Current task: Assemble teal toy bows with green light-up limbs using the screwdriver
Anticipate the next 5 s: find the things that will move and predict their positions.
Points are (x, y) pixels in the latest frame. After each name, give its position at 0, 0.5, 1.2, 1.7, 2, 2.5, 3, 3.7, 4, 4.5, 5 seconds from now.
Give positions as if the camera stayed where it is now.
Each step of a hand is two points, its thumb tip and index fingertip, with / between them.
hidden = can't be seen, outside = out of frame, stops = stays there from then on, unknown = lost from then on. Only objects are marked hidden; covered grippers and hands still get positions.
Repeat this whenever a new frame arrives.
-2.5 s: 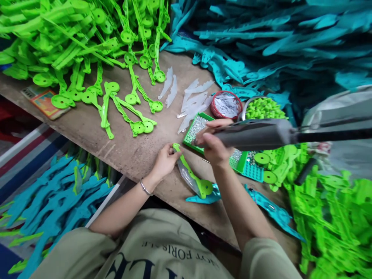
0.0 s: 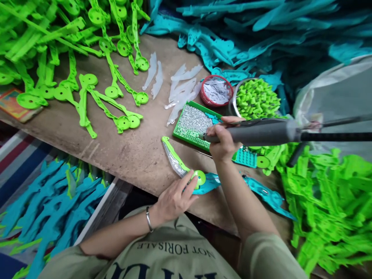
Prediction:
gray electric screwdriver: (259, 133) (246, 125) (312, 228) (275, 212) (259, 205) (332, 171) (303, 149) stops
teal toy bow body: (243, 184) (243, 184) (199, 190) (198, 190) (249, 203) (261, 188) (231, 187) (214, 185) (207, 182) (197, 178) (187, 176)
green limb with clear insert: (177, 161) (178, 161) (180, 164) (179, 162) (178, 159) (179, 156) (156, 146) (136, 141) (136, 147) (136, 147) (131, 137)
green limb half with round hub: hidden hidden hidden hidden hidden hidden hidden hidden outside (275, 208) (266, 214)
left hand: (197, 196)/(197, 177) (196, 194)/(194, 172) (201, 195)/(197, 170) (197, 192)/(198, 172) (194, 190)/(194, 170) (209, 188)/(215, 171) (188, 179)/(202, 165) (168, 182)/(186, 167) (175, 181)/(188, 168) (185, 176)/(190, 164) (177, 174)/(181, 159)
right hand: (218, 126)/(223, 120) (209, 122)/(213, 119) (226, 192)/(231, 183) unknown

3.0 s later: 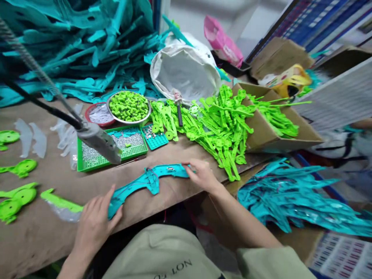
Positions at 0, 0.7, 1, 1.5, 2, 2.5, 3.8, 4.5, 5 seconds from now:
teal toy bow body: (151, 178) (132, 191) (133, 192) (132, 193) (125, 199) (124, 196) (111, 204) (119, 201) (116, 202)
green limb with clear insert: (65, 205) (27, 223) (36, 227) (38, 226) (29, 222) (26, 224) (16, 220) stops
green limb half with round hub: hidden hidden (212, 122) (182, 167) (178, 176) (168, 179) stops
left hand: (119, 203)/(116, 184) (89, 228)/(82, 205) (103, 218)/(101, 199) (117, 202)/(118, 188) (110, 207)/(109, 191) (110, 206)/(107, 190) (129, 217)/(128, 225) (115, 187)/(115, 181) (109, 190)/(109, 183)
right hand: (185, 165)/(180, 164) (202, 133)/(198, 129) (202, 133)/(198, 129) (183, 172)/(172, 172) (178, 186)/(168, 183) (167, 231)/(162, 225) unknown

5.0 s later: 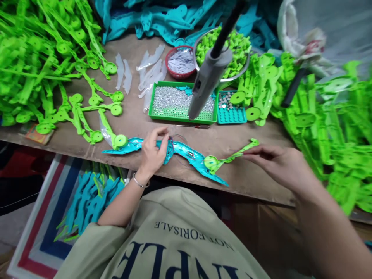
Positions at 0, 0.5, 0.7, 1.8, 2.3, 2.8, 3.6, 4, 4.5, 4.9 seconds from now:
left hand: (168, 138)/(169, 132) (226, 182)/(228, 174) (231, 177)/(228, 165) (227, 154)/(226, 156) (234, 168)/(234, 165) (230, 177)/(230, 165) (229, 176)/(231, 162) stops
right hand: (241, 153)/(244, 155) (233, 155)/(233, 150) (233, 155)/(229, 150) (237, 158)/(227, 148) (234, 156)/(235, 144) (232, 157)/(229, 147) (236, 157)/(226, 149) (229, 157)/(225, 147) (230, 157)/(226, 149) (234, 156)/(227, 147)

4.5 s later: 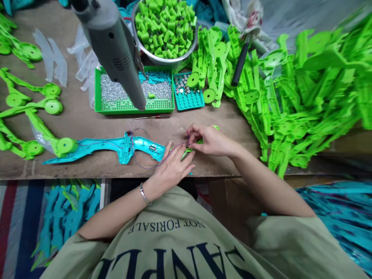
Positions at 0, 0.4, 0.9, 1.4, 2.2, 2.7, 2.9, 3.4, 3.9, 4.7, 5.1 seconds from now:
green limb half with round hub: (191, 149) (192, 148) (195, 144) (196, 145) (195, 143) (196, 143) (196, 144) (193, 145) (190, 144) (189, 149) (188, 149)
left hand: (193, 166)/(194, 152) (193, 164)/(193, 149) (189, 168)/(197, 157) (183, 154)/(185, 149) (178, 158)/(185, 155) (176, 154)/(181, 152) (176, 154)/(182, 152) (145, 162)/(153, 154) (114, 162)/(111, 153) (118, 158)/(113, 148) (118, 157)/(114, 149)
right hand: (191, 146)/(187, 139) (194, 144)/(187, 137) (195, 148)/(189, 139) (194, 147)/(191, 140) (197, 152)/(188, 152) (196, 158)/(184, 152) (197, 157)/(184, 152) (194, 158)/(182, 150) (192, 158)/(182, 150) (187, 158)/(180, 155) (187, 158)/(179, 155)

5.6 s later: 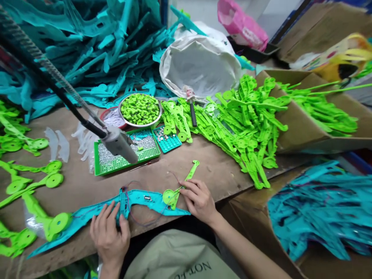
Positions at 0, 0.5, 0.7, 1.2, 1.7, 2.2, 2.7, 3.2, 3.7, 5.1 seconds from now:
green limb half with round hub: (184, 184) (187, 183) (187, 183) (186, 184) (187, 182) (188, 182) (189, 181) (190, 178) stops
left hand: (122, 214)/(120, 203) (124, 218)/(122, 209) (157, 211)/(160, 205) (182, 196)/(183, 190) (182, 195)/(186, 187) (181, 197)/(186, 186) (182, 198)/(185, 187) (185, 198)/(189, 189) stops
right hand: (186, 193)/(178, 191) (190, 196)/(183, 191) (191, 196)/(187, 190) (179, 182)/(178, 171) (184, 184)/(183, 171) (188, 184)/(186, 176) (192, 180)/(188, 175) (196, 175)/(192, 172) (196, 174)/(193, 174) (197, 173)/(196, 166)

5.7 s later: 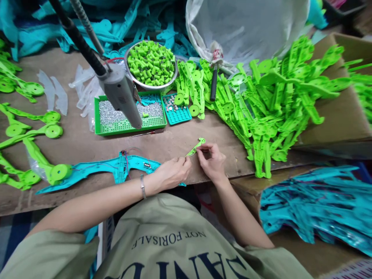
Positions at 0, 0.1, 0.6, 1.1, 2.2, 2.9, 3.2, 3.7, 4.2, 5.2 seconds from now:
green limb half with round hub: (192, 152) (192, 152) (193, 152) (192, 153) (184, 162) (183, 162) (184, 162) (185, 161) (184, 161) (188, 158)
left hand: (183, 170)/(187, 165) (183, 170)/(187, 165) (183, 170)/(187, 164) (181, 172)/(185, 162) (176, 172)/(173, 171) (171, 165)/(171, 167) (169, 168)/(171, 168) (167, 175)/(171, 174) (160, 169)/(160, 172) (155, 166)/(155, 168)
right hand: (198, 150)/(201, 148) (198, 150)/(201, 148) (198, 153)/(195, 149) (201, 155)/(198, 151) (182, 162)/(179, 162) (181, 161)/(179, 162) (181, 160)/(179, 162) (186, 164)/(176, 169) (184, 166)/(171, 171) (172, 174)/(164, 172)

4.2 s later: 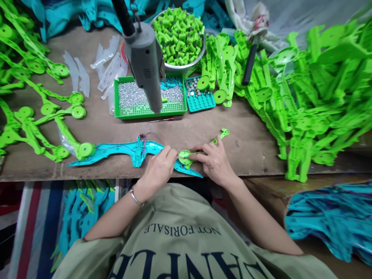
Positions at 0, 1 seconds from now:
right hand: (201, 156)/(186, 159) (188, 163)/(179, 159)

